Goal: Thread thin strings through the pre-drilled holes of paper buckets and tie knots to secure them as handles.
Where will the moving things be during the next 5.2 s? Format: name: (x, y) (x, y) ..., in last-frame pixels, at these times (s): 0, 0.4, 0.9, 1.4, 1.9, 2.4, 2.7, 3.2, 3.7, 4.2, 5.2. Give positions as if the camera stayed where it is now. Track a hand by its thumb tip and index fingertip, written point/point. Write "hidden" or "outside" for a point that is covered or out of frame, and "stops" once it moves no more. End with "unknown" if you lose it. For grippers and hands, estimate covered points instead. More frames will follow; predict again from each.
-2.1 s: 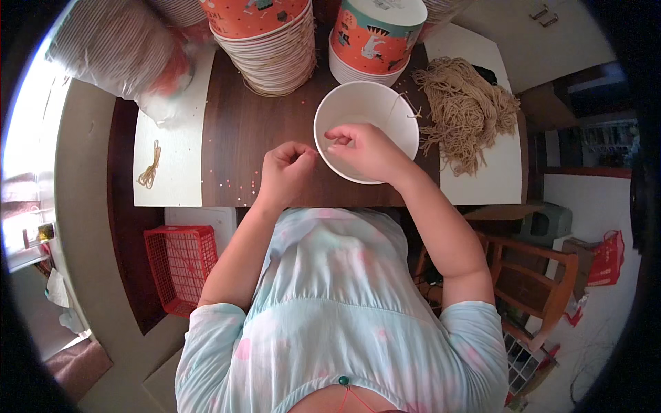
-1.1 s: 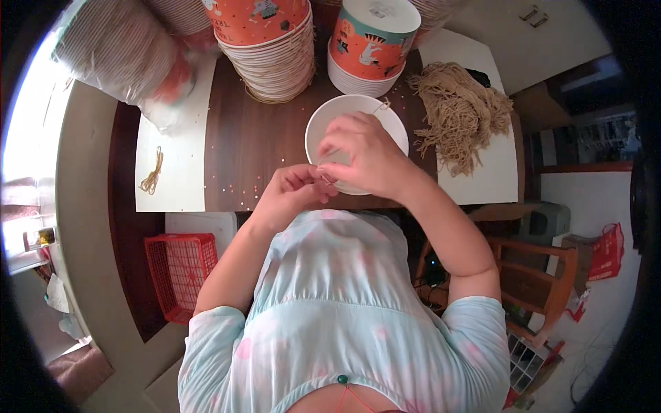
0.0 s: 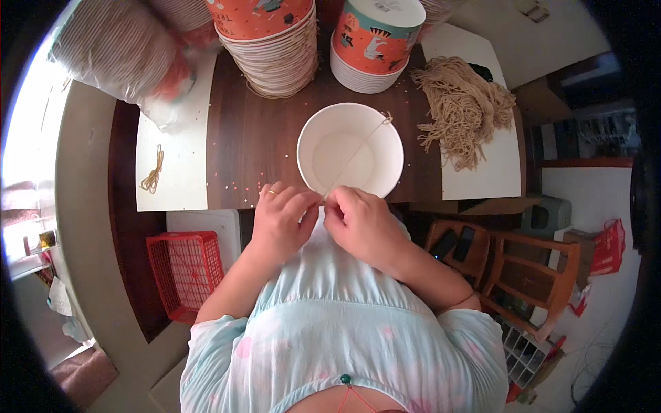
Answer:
orange and teal paper bucket: (350, 151) (332, 126) (322, 124) (321, 120) (322, 116) (322, 121) (324, 129) (324, 113) (325, 121) (316, 119) (314, 121)
thin jute string: (351, 160) (322, 173) (311, 169) (316, 168) (300, 161) (323, 175) (307, 173) (313, 165) (318, 172) (304, 158) (303, 162)
left hand: (311, 205)/(316, 197) (323, 184)/(323, 182) (315, 184)/(313, 183) (312, 184)/(311, 180) (289, 168)/(288, 152) (293, 165)/(300, 165) (291, 160)/(298, 159) (318, 172)/(323, 172) (313, 183)/(316, 173) (309, 181)/(312, 178) (307, 179)/(307, 178)
right hand: (332, 209)/(337, 205) (339, 189)/(341, 185) (330, 178)/(317, 177) (347, 166)/(346, 158) (321, 157)/(304, 154) (339, 149)/(316, 143) (352, 158)/(344, 161) (324, 157)/(317, 143) (338, 184)/(341, 183) (323, 182)/(316, 176) (323, 173)/(310, 173)

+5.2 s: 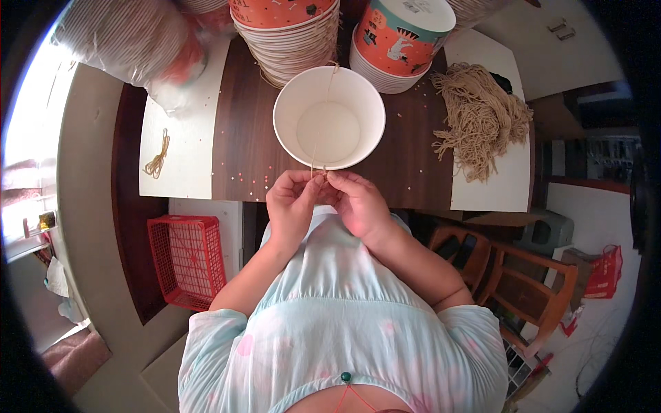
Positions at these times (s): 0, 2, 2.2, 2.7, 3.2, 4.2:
orange and teal paper bucket: (328, 119) (331, 120) (330, 121) (315, 122) (310, 130) hidden
thin jute string: (314, 160) (314, 167) (314, 167) (304, 170) (292, 170) (202, 34)
left hand: (316, 178)/(316, 176) (310, 181)/(312, 176) (309, 179)/(311, 173) (309, 180)/(309, 178) (296, 193)/(294, 198) (231, 85)/(233, 87)
right hand: (334, 173)/(320, 172) (339, 171)/(329, 168) (339, 175)/(331, 170) (344, 175)/(353, 167) (328, 184)/(332, 179) unknown

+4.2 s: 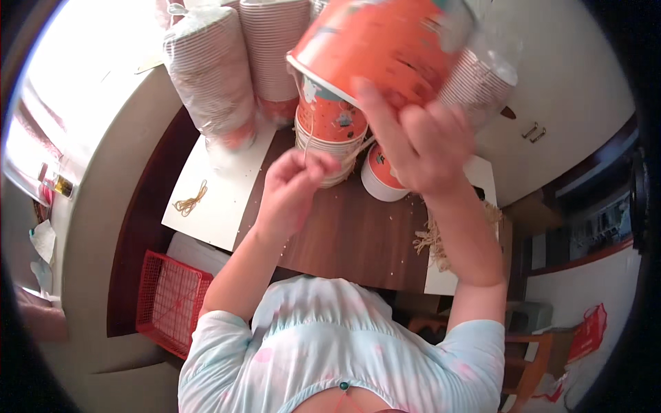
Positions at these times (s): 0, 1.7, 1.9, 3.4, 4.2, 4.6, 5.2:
orange and teal paper bucket: (382, 50) (331, 96) stops
orange and teal paper bucket: (386, 167) (484, 138) (439, 195) (374, 233) (374, 233) (374, 233) (363, 243)
thin jute string: hidden hidden hidden (458, 184) (392, 259) (368, 286) (378, 216)
left hand: (316, 175)/(315, 176) (392, 226)/(396, 185) (397, 202)/(396, 178) (424, 178)/(422, 167) (386, 267)/(385, 272) (366, 294)/(363, 297) (329, 242)/(321, 230)
right hand: (391, 124)/(364, 92) (510, 187)/(521, 185) (482, 225)/(481, 214) (468, 182)/(466, 184) (391, 276)/(384, 230) (375, 292)/(374, 282) (380, 226)/(381, 224)

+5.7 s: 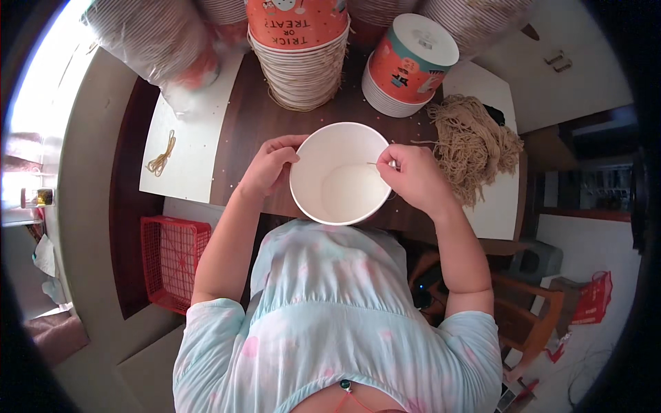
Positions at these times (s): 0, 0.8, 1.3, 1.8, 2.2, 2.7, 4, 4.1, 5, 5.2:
orange and teal paper bucket: (342, 173) (340, 196) (367, 187) (371, 193) (372, 193) (374, 192) (373, 192) (373, 192) (366, 169) (369, 148)
thin jute string: (380, 164) (375, 175) (383, 151) (406, 176) (403, 174) (406, 175) (403, 179) (403, 180) (329, 202) (327, 189)
left hand: (297, 157)/(311, 141) (320, 155)/(323, 151) (334, 170)/(326, 155) (312, 171)/(322, 168) (313, 173)/(322, 167) (309, 171)/(315, 163) (314, 173)/(318, 164) (315, 173)/(320, 164) (308, 195)/(311, 199) (306, 198)/(310, 199)
right hand: (383, 165)/(383, 165) (376, 176)/(378, 172) (384, 153)/(386, 148) (348, 174)/(350, 176) (341, 175)/(345, 175) (343, 180)/(345, 176) (337, 173)/(339, 174) (338, 173)/(340, 174) (343, 223)/(357, 190) (352, 201)/(364, 189)

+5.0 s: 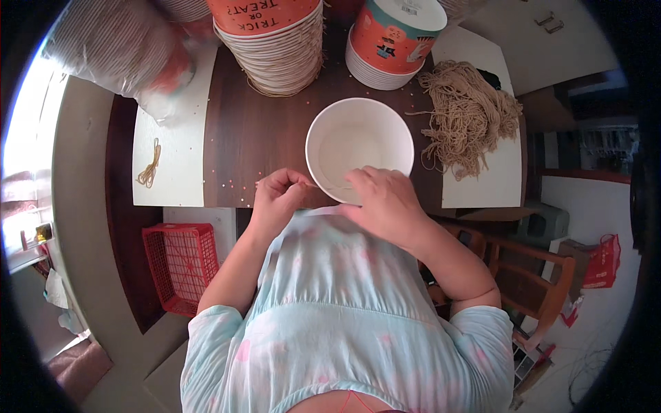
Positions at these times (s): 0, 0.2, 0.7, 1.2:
orange and teal paper bucket: (359, 151) (360, 127) (354, 111) (360, 134)
thin jute string: (325, 189) (321, 175) (336, 163) (335, 188)
left hand: (302, 184)/(306, 188) (300, 189)/(305, 189) (317, 158)/(325, 160) (321, 181)/(328, 173)
right hand: (343, 210)/(353, 173) (349, 185)/(361, 171) (354, 162)/(370, 154) (333, 221)/(331, 214)

